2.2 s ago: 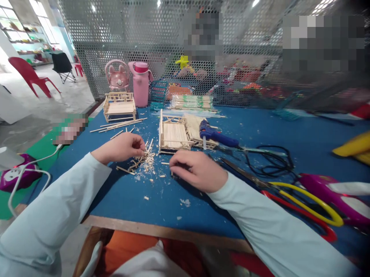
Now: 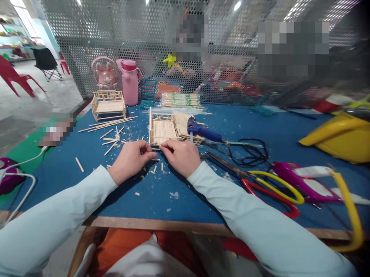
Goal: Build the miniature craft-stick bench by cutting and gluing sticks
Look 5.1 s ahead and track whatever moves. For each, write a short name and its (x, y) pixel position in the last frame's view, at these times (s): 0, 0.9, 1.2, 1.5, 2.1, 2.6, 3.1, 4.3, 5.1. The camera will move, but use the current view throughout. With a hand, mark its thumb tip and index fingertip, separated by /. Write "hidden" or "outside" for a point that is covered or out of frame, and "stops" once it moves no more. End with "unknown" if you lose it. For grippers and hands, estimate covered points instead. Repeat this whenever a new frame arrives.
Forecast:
short wooden stick piece: (156, 149) (161, 152) (160, 152) (160, 148) (158, 150) (157, 146) (156, 144) (159, 142) (158, 141)
left hand: (157, 153)/(150, 156) (160, 151)/(158, 159) (160, 151)/(159, 158) (157, 149)/(154, 159) (157, 154)/(152, 163) (155, 152)/(154, 149) (153, 151)/(155, 144) stops
right hand: (162, 147)/(161, 150) (162, 155)/(160, 155) (161, 155)/(161, 156) (163, 144)/(162, 146) stops

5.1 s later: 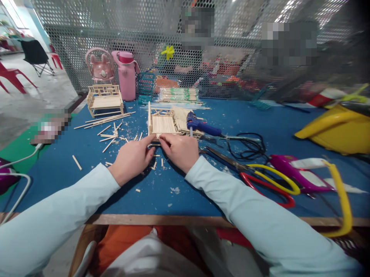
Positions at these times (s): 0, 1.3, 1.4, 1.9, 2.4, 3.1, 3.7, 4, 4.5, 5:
scissors with red and yellow handles: (252, 174) (252, 174) (252, 174) (246, 171) (235, 176) (207, 189) (202, 189) (197, 186) stops
short wooden stick piece: (158, 136) (159, 146) (162, 147) (177, 157) (176, 157) (174, 157) (175, 158) (173, 157) hidden hidden
left hand: (153, 148)/(156, 137) (168, 149)/(162, 156) (168, 146)/(161, 153) (182, 153)/(170, 159) (186, 162)/(177, 175) (177, 160)/(164, 176) (178, 162)/(164, 176) (172, 158)/(170, 175) (172, 161)/(168, 180) (172, 159)/(172, 165)
right hand: (160, 139)/(160, 140) (159, 151)/(159, 152) (167, 154)/(168, 150) (253, 176)/(250, 165) unknown

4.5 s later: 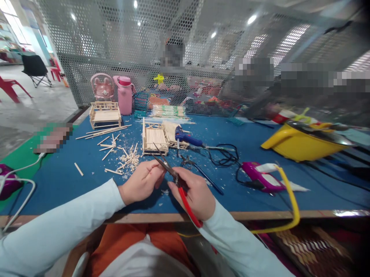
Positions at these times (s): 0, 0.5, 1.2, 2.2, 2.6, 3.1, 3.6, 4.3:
scissors with red and yellow handles: (179, 185) (180, 184) (177, 183) (191, 167) (183, 178) (181, 180) (183, 182) (226, 182)
short wooden stick piece: hidden hidden hidden (170, 169) (164, 159) hidden hidden (169, 170)
left hand: (162, 165)/(159, 181) (162, 164)/(162, 169) (161, 164)/(163, 174) (174, 171)/(177, 174) (167, 157)/(163, 170) (162, 160)/(160, 169) (163, 162)/(158, 173) (169, 171)/(166, 179)
right hand: (170, 182)/(167, 174) (169, 182)/(167, 178) (175, 185)/(167, 171) (172, 166)/(174, 158) (176, 187)/(167, 172) (178, 194)/(164, 175) (170, 184)/(169, 182) (229, 184)/(224, 177)

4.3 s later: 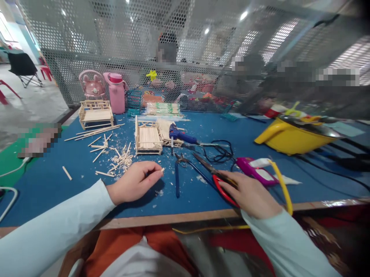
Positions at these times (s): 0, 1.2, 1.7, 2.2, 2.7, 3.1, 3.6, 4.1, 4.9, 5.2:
unfinished craft-stick bench with tall post: (149, 137) (149, 137) (149, 137) (149, 137) (150, 137) (150, 137) (150, 139) (141, 142) (147, 142) (148, 144)
short wooden stick piece: (162, 170) (156, 142) (161, 139) (161, 140) hidden hidden hidden hidden hidden hidden
left hand: (162, 171)/(160, 179) (129, 146)/(131, 135) (131, 147)/(132, 134) (132, 147)/(133, 131) (140, 143)/(137, 134) (144, 142)/(148, 137) (141, 137)/(139, 142) (136, 132)/(133, 119) (144, 148)/(147, 139) (147, 150)/(150, 142)
right hand: (224, 180)/(219, 174) (162, 144)/(156, 142) (166, 141)/(159, 139) (166, 143)/(161, 141) (163, 140)/(158, 139) (156, 145)/(157, 147) (160, 146)/(158, 146) (145, 144)/(144, 147) (153, 141)/(151, 143) (154, 143)/(152, 146)

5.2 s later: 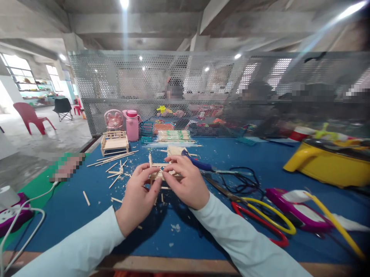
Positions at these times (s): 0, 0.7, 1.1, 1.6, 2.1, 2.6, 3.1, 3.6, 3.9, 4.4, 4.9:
unfinished craft-stick bench with tall post: (160, 171) (161, 173) (161, 173) (161, 173) (160, 174) (161, 179) (166, 169) (166, 176) (165, 176) (169, 179) (163, 170)
left hand: (159, 177)/(161, 169) (161, 179)/(164, 173) (159, 178)/(164, 172) (159, 179)/(164, 172) (153, 177)/(151, 167) (162, 170)/(156, 174) (158, 169)/(156, 171) (162, 178)/(159, 171) (163, 181)/(159, 172) (167, 187)/(161, 177) (168, 178)/(162, 168)
right hand: (166, 171)/(164, 173) (165, 173)/(163, 178) (164, 173)/(161, 177) (165, 175)/(161, 178) (164, 171)/(161, 174) (166, 174)/(163, 174) (170, 169)/(166, 168) (166, 179)/(160, 180) (166, 179)/(159, 181) (180, 172)/(176, 162) (175, 158)/(172, 158)

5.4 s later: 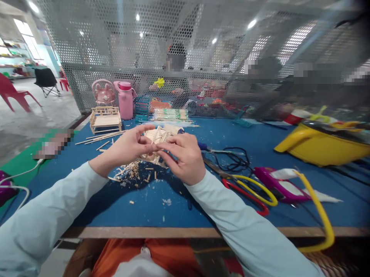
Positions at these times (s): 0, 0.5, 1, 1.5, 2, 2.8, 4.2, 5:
left hand: (161, 148)/(156, 129) (156, 145)/(156, 138) (156, 157)/(144, 127) (153, 156)/(146, 133) (142, 142)/(131, 139) (149, 148)/(139, 142) (154, 157)/(150, 152) (146, 149)/(139, 140)
right hand: (161, 151)/(157, 146) (161, 148)/(158, 146) (165, 144)/(164, 143) (166, 145)/(165, 145) (165, 145)/(164, 148) (178, 140)/(173, 142) (164, 148)/(159, 149) (184, 134)/(182, 135)

